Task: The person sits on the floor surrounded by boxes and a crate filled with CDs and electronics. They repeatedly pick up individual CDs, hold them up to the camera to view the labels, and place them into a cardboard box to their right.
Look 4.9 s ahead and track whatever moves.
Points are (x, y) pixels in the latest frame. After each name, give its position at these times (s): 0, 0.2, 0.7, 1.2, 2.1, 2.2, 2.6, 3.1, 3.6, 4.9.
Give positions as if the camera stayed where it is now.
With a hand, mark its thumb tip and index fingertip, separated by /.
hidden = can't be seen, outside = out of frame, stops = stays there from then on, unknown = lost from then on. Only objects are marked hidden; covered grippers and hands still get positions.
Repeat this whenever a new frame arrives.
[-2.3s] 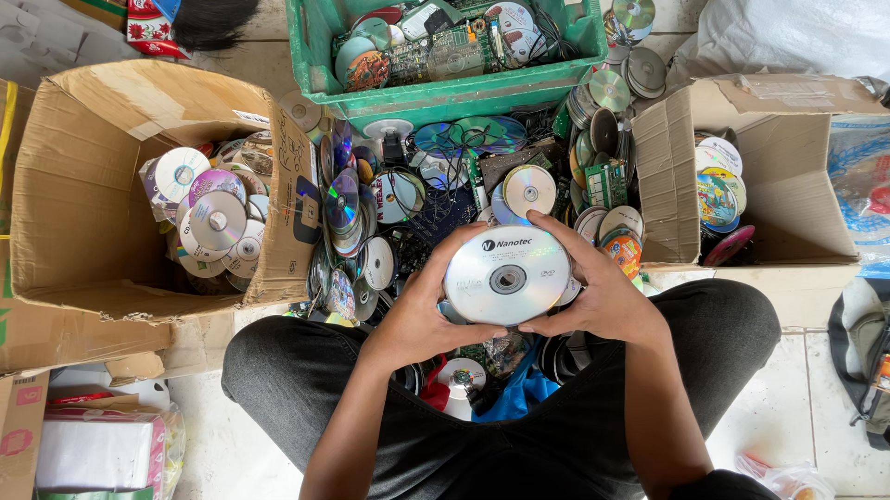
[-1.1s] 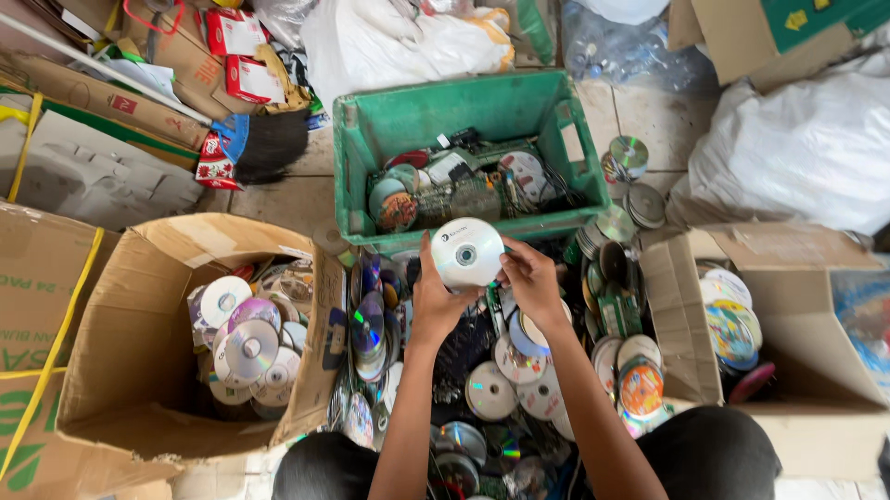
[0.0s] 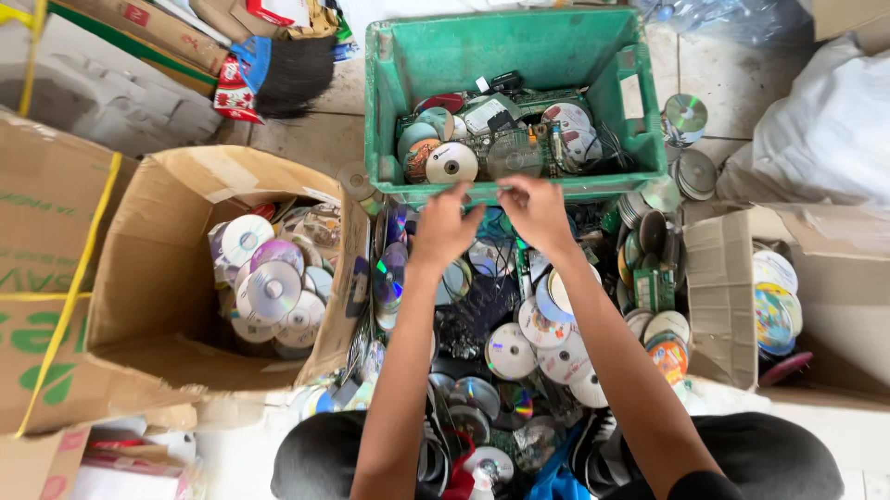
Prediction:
white Max-Pro DVD with purple underside: (391, 274) (391, 274) (391, 274) (391, 274) (404, 267) (416, 261) (550, 339) (624, 464) (615, 472) (573, 464)
left hand: (487, 209)/(479, 191) (521, 300)/(527, 278) (549, 437)/(557, 429) (436, 313)/(432, 309) (429, 281)/(405, 278) (439, 275)/(417, 269) (540, 363)/(546, 338) outside/(617, 472) outside/(616, 457) outside/(568, 481)
right hand: (499, 197)/(491, 186) (528, 284)/(517, 275) (557, 431)/(550, 433) (488, 400)/(477, 397) (443, 334)/(437, 331) (456, 334)/(448, 331) (594, 355)/(583, 342) (676, 435)/(676, 420) outside/(660, 405) outside/(616, 399)

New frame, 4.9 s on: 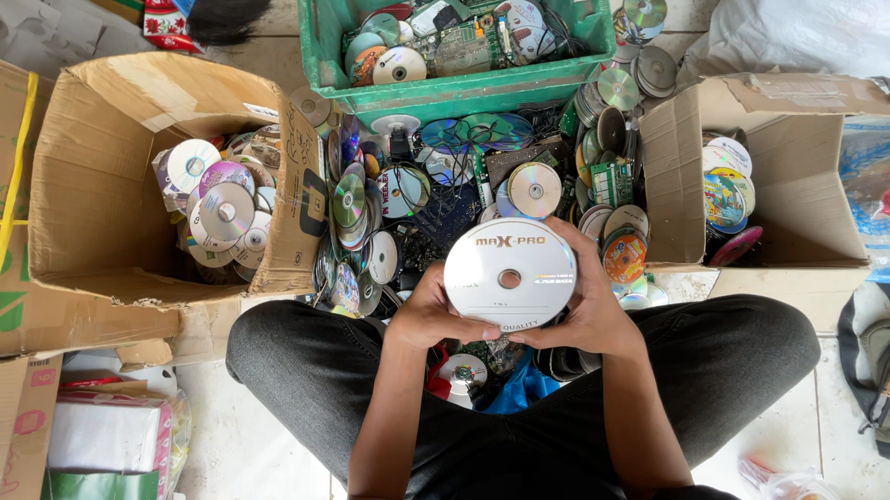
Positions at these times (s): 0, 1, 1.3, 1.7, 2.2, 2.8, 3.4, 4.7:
white Max-Pro DVD with purple underside: (509, 276) (496, 246) (504, 236) (624, 192) (760, 200) (736, 191) (734, 169) (734, 169)
left hand: (501, 338)/(508, 301) (449, 230)/(467, 244) (459, 218)/(477, 231) (578, 174)/(576, 159) (729, 189)/(728, 168) (717, 208)/(714, 196) (632, 200)/(630, 202) (494, 203)/(493, 202)
right hand: (516, 341)/(555, 225) (545, 253)/(541, 203) (545, 235)/(542, 200) (677, 199)/(684, 167) (797, 215)/(808, 199) (743, 213)/(747, 208) (708, 199)/(701, 199) (519, 183)/(516, 177)

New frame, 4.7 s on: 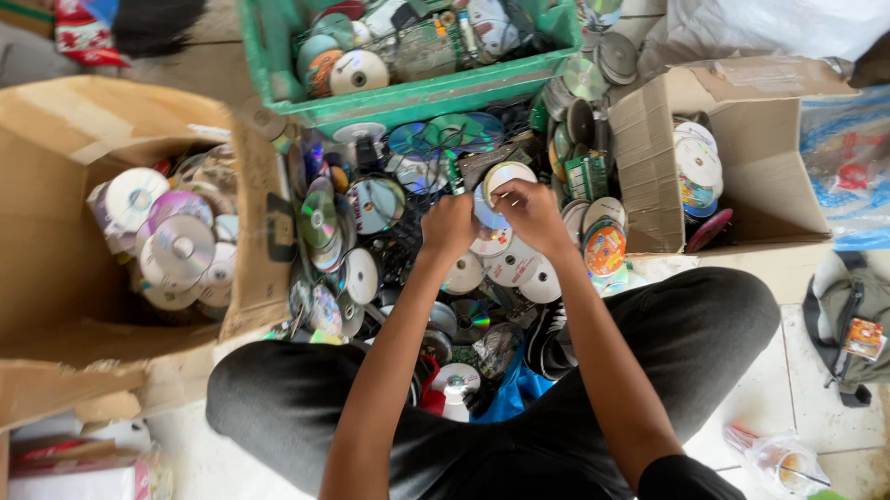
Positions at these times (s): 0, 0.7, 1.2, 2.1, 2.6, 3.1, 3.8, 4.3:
gray Dell application CD: (509, 185) (521, 187) (504, 180) (485, 248) (499, 253) (503, 259) (498, 255) (495, 249)
left hand: (470, 219)/(469, 217) (517, 220)/(524, 165) (526, 232)/(505, 129) (512, 327)/(414, 204) (496, 311)/(443, 221) (500, 321)/(456, 206) (494, 317)/(448, 201) (496, 312)/(448, 199)
right hand: (495, 199)/(492, 193) (537, 206)/(533, 202) (573, 183)/(567, 175) (516, 320)/(548, 186) (514, 328)/(543, 165) (524, 314)/(545, 163) (521, 316)/(532, 170) (517, 313)/(525, 172)

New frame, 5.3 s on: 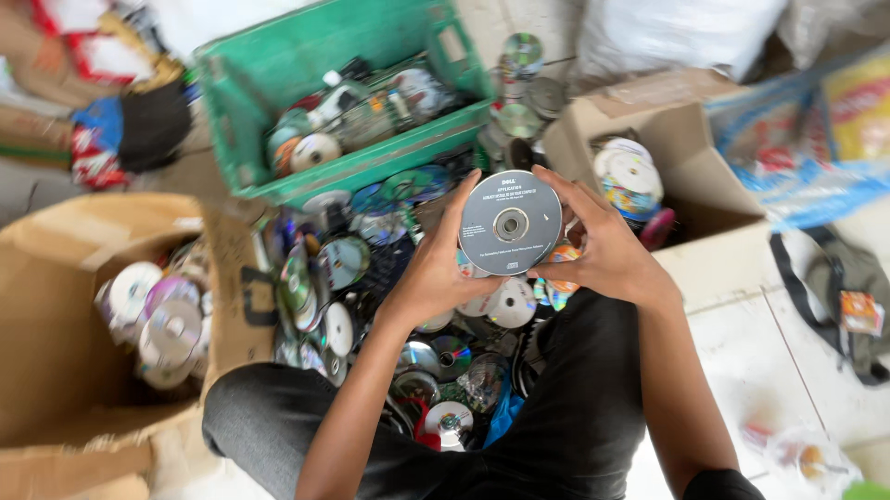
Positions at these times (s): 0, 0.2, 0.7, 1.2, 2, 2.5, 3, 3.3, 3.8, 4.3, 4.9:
gray Dell application CD: (510, 224) (615, 207) (698, 197) (633, 202) (624, 194) stops
left hand: (501, 277)/(476, 168) (601, 254)/(602, 148) (681, 228)/(693, 156) (617, 220)/(621, 174) (584, 227)/(577, 214) (380, 319)/(366, 338) (412, 331)/(411, 320) (422, 325)/(422, 309) (444, 280)/(441, 267) (467, 252)/(458, 214) (469, 259)/(460, 209)
right hand: (527, 277)/(534, 171) (621, 263)/(656, 168) (694, 239)/(735, 175) (646, 231)/(658, 180) (598, 215)/(592, 204) (400, 306)/(429, 306) (408, 315)/(410, 318) (421, 314)/(420, 316) (451, 256)/(450, 250) (471, 252)/(467, 210) (479, 259)/(470, 208)

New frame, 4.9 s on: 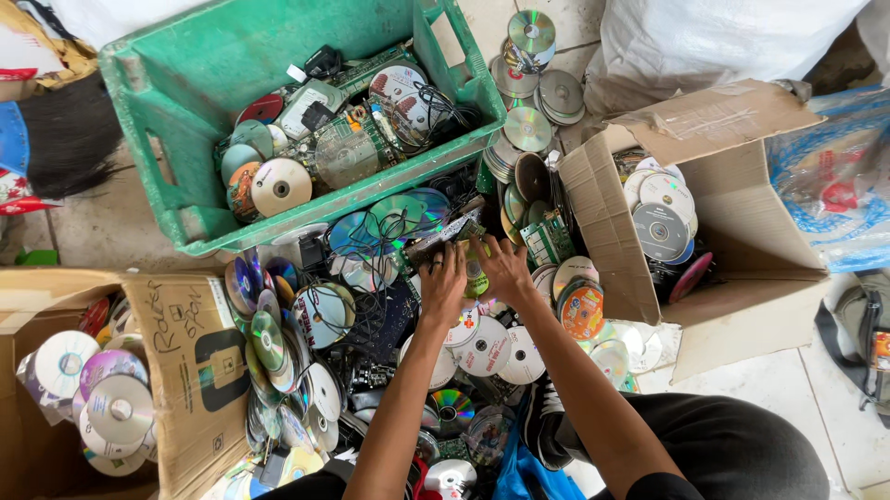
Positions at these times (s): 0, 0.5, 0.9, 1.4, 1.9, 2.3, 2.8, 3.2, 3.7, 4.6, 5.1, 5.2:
lime green game disc: (471, 268) (450, 299) (441, 437) outside (447, 451) (430, 382) (418, 371) (414, 379) (411, 375) (410, 352) stops
translucent patterned peeled disc film: hidden hidden (432, 452) outside (441, 469) (432, 386) (421, 380) (404, 393) (421, 359) (390, 449) (399, 361) (390, 335)
left hand: (473, 302)/(461, 244) (462, 362)/(425, 271) outside/(397, 449) outside outside/(368, 461) (408, 431)/(378, 358) (391, 373)/(395, 353) (390, 393)/(376, 360) (407, 396)/(384, 355) (404, 366)/(394, 348) (406, 366)/(395, 345) (413, 362)/(402, 341)
right hand: (483, 299)/(472, 239) (464, 347)/(442, 267) outside/(439, 389) outside (463, 452)/(466, 403) (462, 367)/(465, 356) (457, 370)/(453, 335) (438, 383)/(437, 371) (429, 402)/(428, 341) (412, 451)/(404, 475) (425, 375)/(417, 363) (421, 349)/(406, 322)

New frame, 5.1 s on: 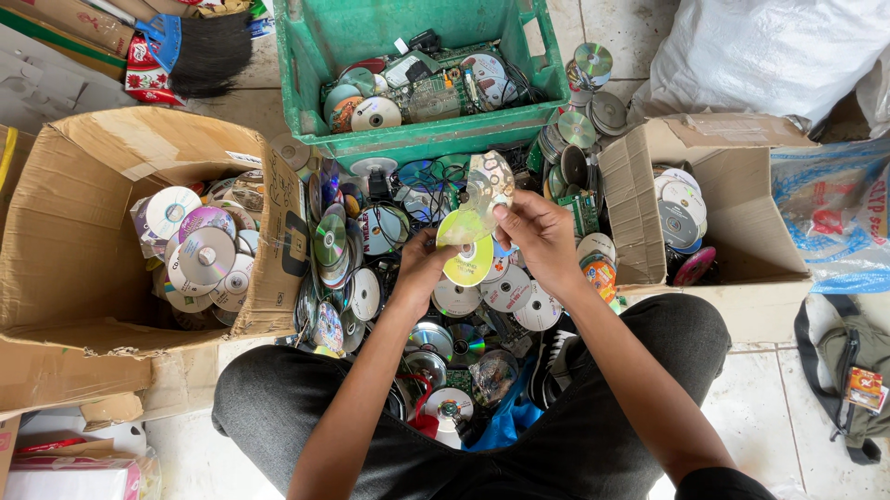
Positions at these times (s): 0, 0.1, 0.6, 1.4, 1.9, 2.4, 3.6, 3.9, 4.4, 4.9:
lime green game disc: (464, 249) (466, 251) (470, 234) (444, 220) (430, 202) (465, 238) (480, 249) (477, 246) (472, 243) (472, 241)
translucent patterned peeled disc film: (483, 197) (474, 189) (413, 115) (370, 107) (350, 108) stops
left hand: (464, 244)/(454, 236) (469, 245)/(458, 236) (471, 235)/(464, 228) (444, 222)/(443, 217) (427, 204)/(424, 201) (449, 227)/(448, 221) (460, 258)/(458, 238) (459, 256)/(457, 237) (456, 254)/(449, 227) (461, 253)/(453, 230)
right hand: (499, 210)/(494, 202) (496, 201)/(488, 183) (434, 121)/(436, 112) (381, 115)/(382, 110) (383, 110)/(377, 104) (479, 199)/(477, 182) (517, 212)/(509, 208) (515, 209)/(509, 204) (509, 203)/(501, 196) (506, 198)/(497, 191)

